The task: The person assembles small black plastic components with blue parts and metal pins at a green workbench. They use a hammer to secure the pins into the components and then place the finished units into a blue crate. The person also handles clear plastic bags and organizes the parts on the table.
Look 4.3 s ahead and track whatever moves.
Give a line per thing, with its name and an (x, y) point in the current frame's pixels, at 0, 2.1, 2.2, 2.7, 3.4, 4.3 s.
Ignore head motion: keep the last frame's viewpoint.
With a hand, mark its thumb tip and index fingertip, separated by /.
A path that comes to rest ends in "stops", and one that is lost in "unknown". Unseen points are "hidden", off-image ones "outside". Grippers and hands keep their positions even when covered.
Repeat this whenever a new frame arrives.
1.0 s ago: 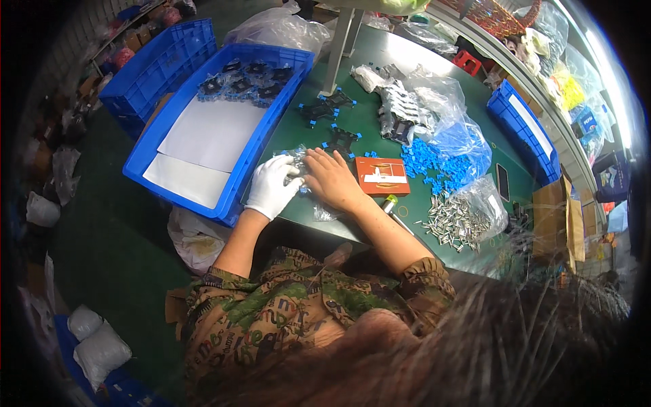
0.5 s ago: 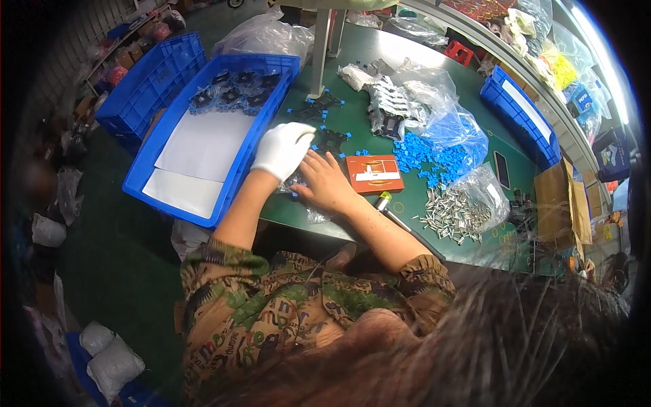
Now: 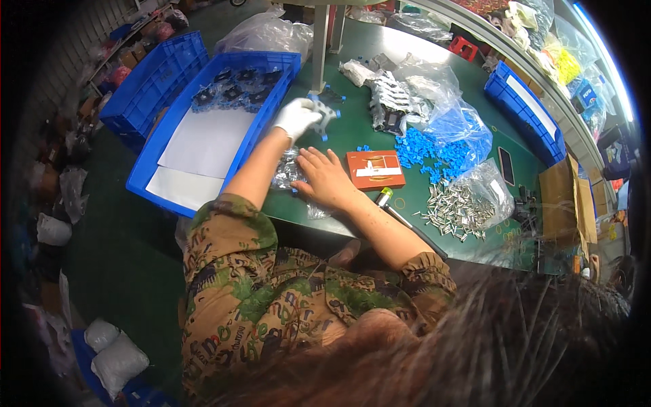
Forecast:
black X-shaped component with blue tips: (321, 114) (299, 168) (298, 168) (290, 166) stops
black X-shaped component with blue tips: (309, 109) (309, 109) (309, 109) (309, 109) (311, 111) (250, 185)
left hand: (320, 116)/(316, 107) (297, 150)/(283, 154) (294, 148)/(280, 154) (297, 151)/(283, 135) (305, 112)/(299, 98) (245, 191)/(242, 186)
right hand: (296, 183)/(301, 155) (297, 191)/(310, 143) (297, 192)/(310, 144) (302, 183)/(312, 141) (443, 143)/(443, 140) (434, 107)/(435, 107)

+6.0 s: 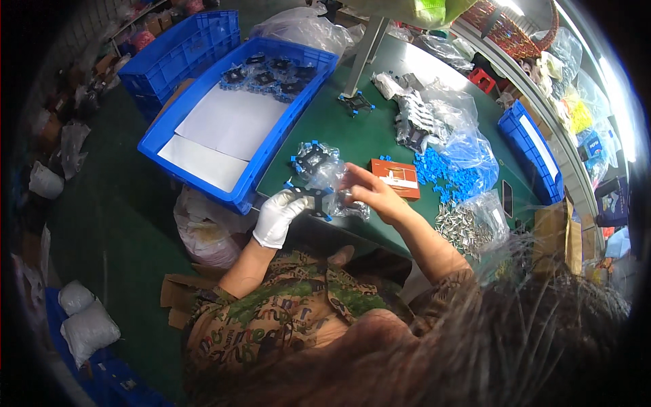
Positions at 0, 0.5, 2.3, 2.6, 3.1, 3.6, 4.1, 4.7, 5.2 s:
black X-shaped component with blue tips: (312, 200) (318, 212) (314, 150) (315, 152) (315, 151) (320, 161) (324, 166) (316, 156) (316, 156)
black X-shaped component with blue tips: (356, 103) (356, 103) (356, 103) (356, 103) (356, 103) (356, 103) (356, 103) (356, 101) (342, 100)
left hand: (303, 201)/(306, 194) (308, 216)/(314, 199) (309, 148)/(310, 149) (309, 148)/(309, 146) (319, 139)/(315, 139) (321, 143)/(319, 143) (325, 150)/(317, 146) (355, 100)/(351, 91) (344, 100)/(337, 98)
right hand: (352, 183)/(343, 168) (354, 175)/(355, 174) (323, 152)/(325, 138) (335, 155)/(336, 139) (331, 160)/(330, 151) (335, 157)/(334, 140) (338, 152)/(340, 132) (449, 155)/(447, 150) (448, 127)/(449, 118)

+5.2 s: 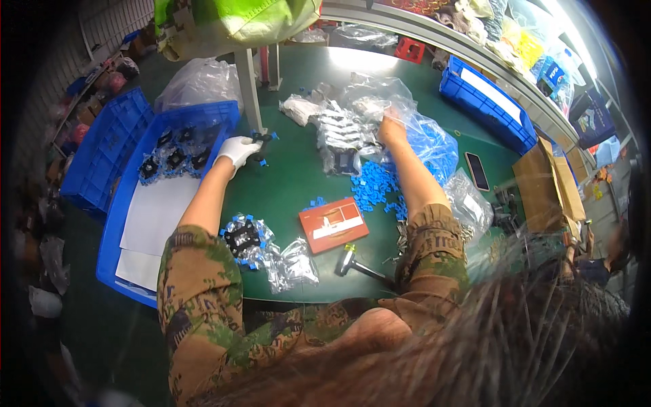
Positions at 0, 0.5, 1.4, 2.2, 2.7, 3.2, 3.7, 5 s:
black X-shaped component with blue tips: (258, 147) (250, 204) (260, 261) (220, 275) (249, 293) (214, 302) (205, 287) (252, 234)
small clear plastic bag: hidden (389, 138) (267, 229) (214, 253) (247, 270) (219, 272) (231, 243) (252, 253)
left hand: (260, 147)/(255, 146) (247, 202)/(235, 196) (256, 249)/(261, 247) (210, 268)/(216, 261) (244, 285)/(254, 272) (214, 288)/(214, 289) (205, 269)/(214, 269) (248, 210)/(246, 218)
right hand: (387, 122)/(385, 110) (387, 138)/(392, 138) (297, 218)/(286, 219) (389, 116)/(393, 107) (322, 250)/(306, 237) (239, 240)/(238, 236) (259, 219)/(252, 198) (266, 212)/(259, 208)

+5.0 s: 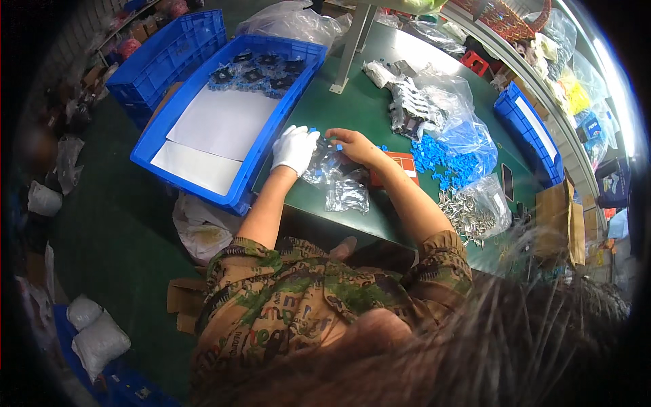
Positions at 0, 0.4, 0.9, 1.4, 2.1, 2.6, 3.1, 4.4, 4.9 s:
black X-shaped component with blue tips: (322, 152) (322, 152) (320, 153) (321, 156) (321, 156) (321, 156) (321, 156) (298, 158) (299, 159)
left hand: (317, 136)/(310, 144) (312, 136)/(305, 140) (313, 133)/(301, 139) (283, 147)/(289, 146) (292, 152)/(284, 152) (293, 155)/(287, 158) (288, 178)/(288, 163) (292, 172)/(292, 163) (291, 173)/(292, 164)
right hand: (331, 144)/(324, 139) (336, 142)/(331, 133) (354, 165)/(353, 154) (360, 178)/(356, 167) (361, 179)/(357, 169) (361, 179)/(357, 171) (347, 187)/(346, 176) (305, 167)/(297, 159) (309, 169)/(299, 163)

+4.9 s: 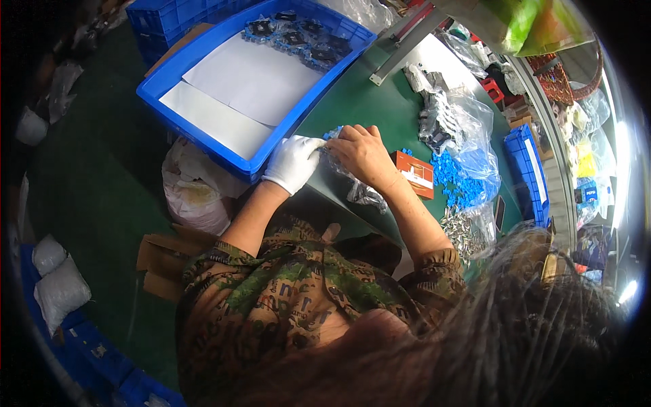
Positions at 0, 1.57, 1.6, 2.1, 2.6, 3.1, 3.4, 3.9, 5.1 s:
black X-shaped component with blue tips: (333, 140) (352, 145) (352, 145) (350, 151) (347, 149) (354, 146) (356, 147) (349, 149) (349, 142)
left hand: (318, 152)/(321, 143) (333, 144)/(334, 135) (334, 144)/(335, 135) (354, 164)/(352, 141) (339, 155)/(343, 140) (341, 166)/(346, 160) (348, 172)/(356, 159) (338, 170)/(348, 157) (332, 168)/(340, 158)
right hand: (340, 154)/(331, 144) (392, 163)/(393, 156) (393, 162)/(394, 154) (391, 166)/(393, 158) (391, 166)/(393, 160) (389, 166)/(390, 158) (385, 168)/(386, 159) stops

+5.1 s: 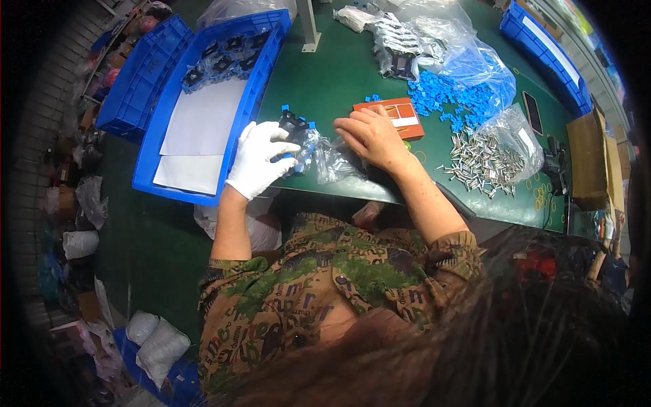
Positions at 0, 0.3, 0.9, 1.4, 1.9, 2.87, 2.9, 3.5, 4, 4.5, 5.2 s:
left hand: (291, 162)/(294, 149) (288, 163)/(291, 150) (284, 169)/(289, 155) (290, 168)/(297, 153) (292, 164)/(294, 150) (292, 163)/(294, 149) (290, 164)/(293, 150) (283, 164)/(287, 149) (277, 166)/(281, 151) (283, 165)/(286, 153) (302, 166)/(300, 148)
right hand: (342, 136)/(338, 125) (322, 147)/(318, 132) (327, 142)/(324, 136) (328, 142)/(327, 136) (330, 144)/(328, 137) (329, 147)/(328, 139) (328, 147)/(328, 140) (331, 142)/(324, 130) (328, 135)/(312, 128) (328, 137)/(314, 131) (324, 137)/(319, 130)

